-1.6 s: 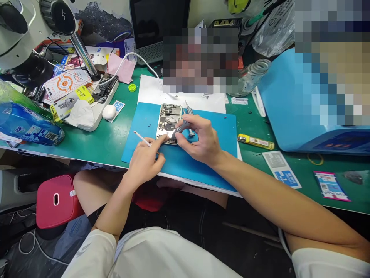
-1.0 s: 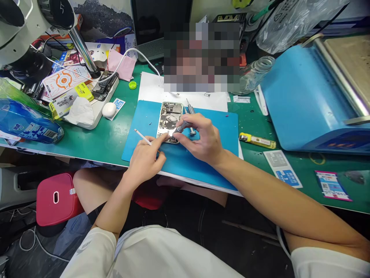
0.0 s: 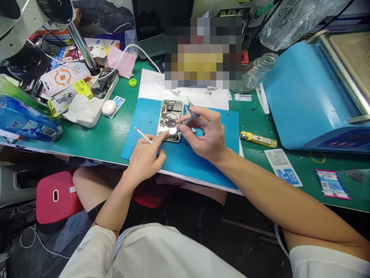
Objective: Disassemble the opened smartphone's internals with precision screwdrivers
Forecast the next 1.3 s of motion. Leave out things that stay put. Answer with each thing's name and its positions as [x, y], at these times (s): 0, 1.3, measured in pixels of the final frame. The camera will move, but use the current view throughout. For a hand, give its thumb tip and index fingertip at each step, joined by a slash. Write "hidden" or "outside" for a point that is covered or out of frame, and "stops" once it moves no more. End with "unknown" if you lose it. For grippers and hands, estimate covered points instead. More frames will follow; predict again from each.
right hand: [180, 129]/[187, 112] [183, 125]/[194, 105]

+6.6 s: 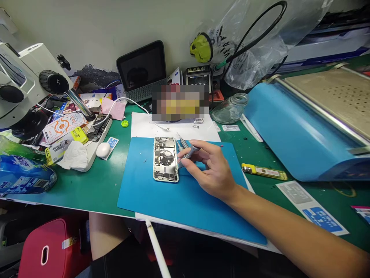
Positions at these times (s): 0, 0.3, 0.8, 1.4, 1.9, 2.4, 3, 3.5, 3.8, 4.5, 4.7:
gray precision screwdriver: [188, 153] [188, 153] [188, 153] [190, 152] [198, 145] [194, 152] [192, 178] [185, 184] [184, 181] stops
slim white cigarette: hidden hidden hidden [115, 168] [131, 160] [130, 160] [130, 160] [128, 161] [127, 161] [123, 163] [123, 163]
right hand: [182, 161]/[186, 144] [182, 161]/[187, 143] [183, 160]/[187, 144] [183, 160]/[188, 142] [188, 152]/[197, 135] [186, 161]/[192, 142] [180, 176]/[177, 168] [176, 181]/[170, 175] [175, 180]/[170, 176] [176, 179]/[172, 178] [176, 180]/[172, 178]

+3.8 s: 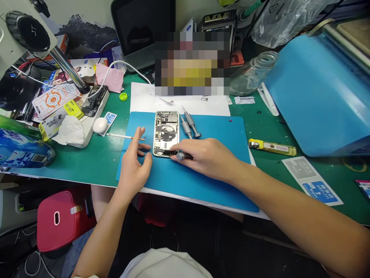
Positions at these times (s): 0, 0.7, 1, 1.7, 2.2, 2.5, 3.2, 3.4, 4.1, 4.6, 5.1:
gray precision screwdriver: [182, 156] [182, 155] [183, 155] [228, 112] [226, 118] [228, 115] [184, 159] [182, 161] [181, 161] [224, 127] [193, 143]
slim white cigarette: [123, 136] [119, 138] [119, 138] [119, 137] [119, 136] [120, 136] [126, 136] [127, 136] [131, 137] stops
small black speaker module: [171, 153] [167, 153] [167, 154] [204, 117] [208, 129] [210, 128] [207, 132] [207, 132] [207, 132] [207, 132] hidden
left hand: [147, 153]/[141, 125] [144, 151]/[135, 126] [144, 151]/[135, 127] [145, 150]/[136, 126] [144, 148]/[136, 126] [145, 148]/[136, 126] [149, 154]/[149, 128] [151, 156]/[151, 128] [153, 159]/[157, 132] [153, 159]/[158, 132] [155, 162]/[158, 129]
right hand: [173, 155]/[168, 151] [174, 154]/[170, 153] [174, 154]/[170, 153] [211, 117]/[207, 117] [205, 128]/[208, 129] [211, 123]/[212, 126] [172, 159]/[163, 149] [170, 161]/[161, 149] [171, 161]/[160, 151] [211, 130]/[191, 123] [183, 147]/[175, 140]

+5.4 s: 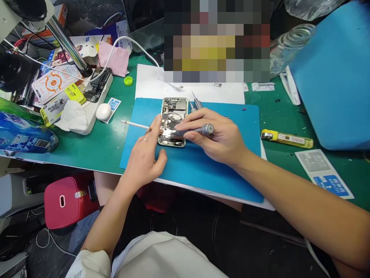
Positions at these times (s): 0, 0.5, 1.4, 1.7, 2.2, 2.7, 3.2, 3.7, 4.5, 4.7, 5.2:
gray precision screwdriver: [194, 130] [191, 129] [194, 127] [192, 128] [193, 127] [196, 124] [195, 124] [194, 124] [193, 124] [194, 124] [201, 121]
slim white cigarette: [136, 124] [136, 125] [117, 127] [121, 126] [130, 123] [140, 113] [139, 112] [138, 112] [140, 110] [140, 108] [138, 107]
small silver metal bracket: [167, 133] [167, 133] [167, 133] [167, 133] [167, 133] [167, 133] [167, 133] [167, 133] [167, 133] [167, 133] [173, 125]
left hand: [160, 150]/[163, 115] [160, 150]/[163, 115] [150, 142]/[138, 112] [151, 141]/[139, 111] [160, 143]/[153, 111] [168, 135]/[163, 104] [166, 134]/[162, 102] [165, 134]/[159, 101] [165, 133]/[163, 100] [165, 133]/[162, 99] [160, 132]/[162, 97]
right hand: [183, 135]/[175, 132] [183, 134]/[174, 131] [186, 131]/[177, 127] [183, 132]/[176, 128] [184, 132]/[175, 129] [187, 129]/[178, 125] [186, 129]/[177, 126] [186, 128]/[176, 126] [185, 129]/[175, 127] [187, 128]/[177, 126] [194, 124]/[183, 123]

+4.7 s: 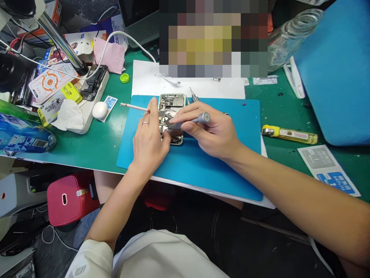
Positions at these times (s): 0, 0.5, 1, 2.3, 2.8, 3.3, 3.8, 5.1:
gray precision screwdriver: [188, 121] [195, 118] [201, 108] [267, 113] [304, 160] [302, 156] [304, 160] [188, 133]
slim white cigarette: [135, 107] [133, 105] [115, 105] [72, 203] [77, 194] [81, 186] [85, 179] [121, 130]
small silver metal bracket: [164, 128] [168, 123] [170, 112] [131, 113] stops
left hand: [161, 131]/[157, 96] [157, 130]/[156, 94] [147, 124]/[135, 90] [90, 202]/[88, 196] [91, 180]/[87, 178] [99, 175]/[86, 170] [104, 174]/[92, 168] [147, 153]/[142, 118]
right hand: [181, 126]/[171, 124] [188, 122]/[177, 120] [195, 112]/[181, 112] [292, 106]/[236, 108] outside/[303, 146] [365, 155]/[299, 133] outside/[299, 134] [174, 132]/[178, 127]

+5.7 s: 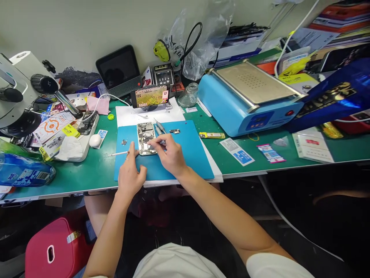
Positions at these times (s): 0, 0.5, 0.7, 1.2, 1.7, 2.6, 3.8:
gray precision screwdriver: [159, 143] [164, 142] [167, 137] hidden hidden hidden [161, 139]
slim white cigarette: [120, 153] [115, 151] [112, 149] [114, 148] [115, 148] [117, 146] [117, 156]
left hand: [140, 165]/[133, 142] [138, 159]/[131, 141] [137, 155]/[129, 140] [138, 154]/[128, 138] [138, 155]/[131, 138] [138, 156]/[135, 143] [136, 167]/[132, 145]
right hand: [152, 143]/[154, 144] [159, 139]/[160, 130] [161, 135]/[156, 128] [138, 157]/[141, 145] [139, 158]/[142, 146] [139, 158]/[142, 147] [152, 140]/[155, 140]

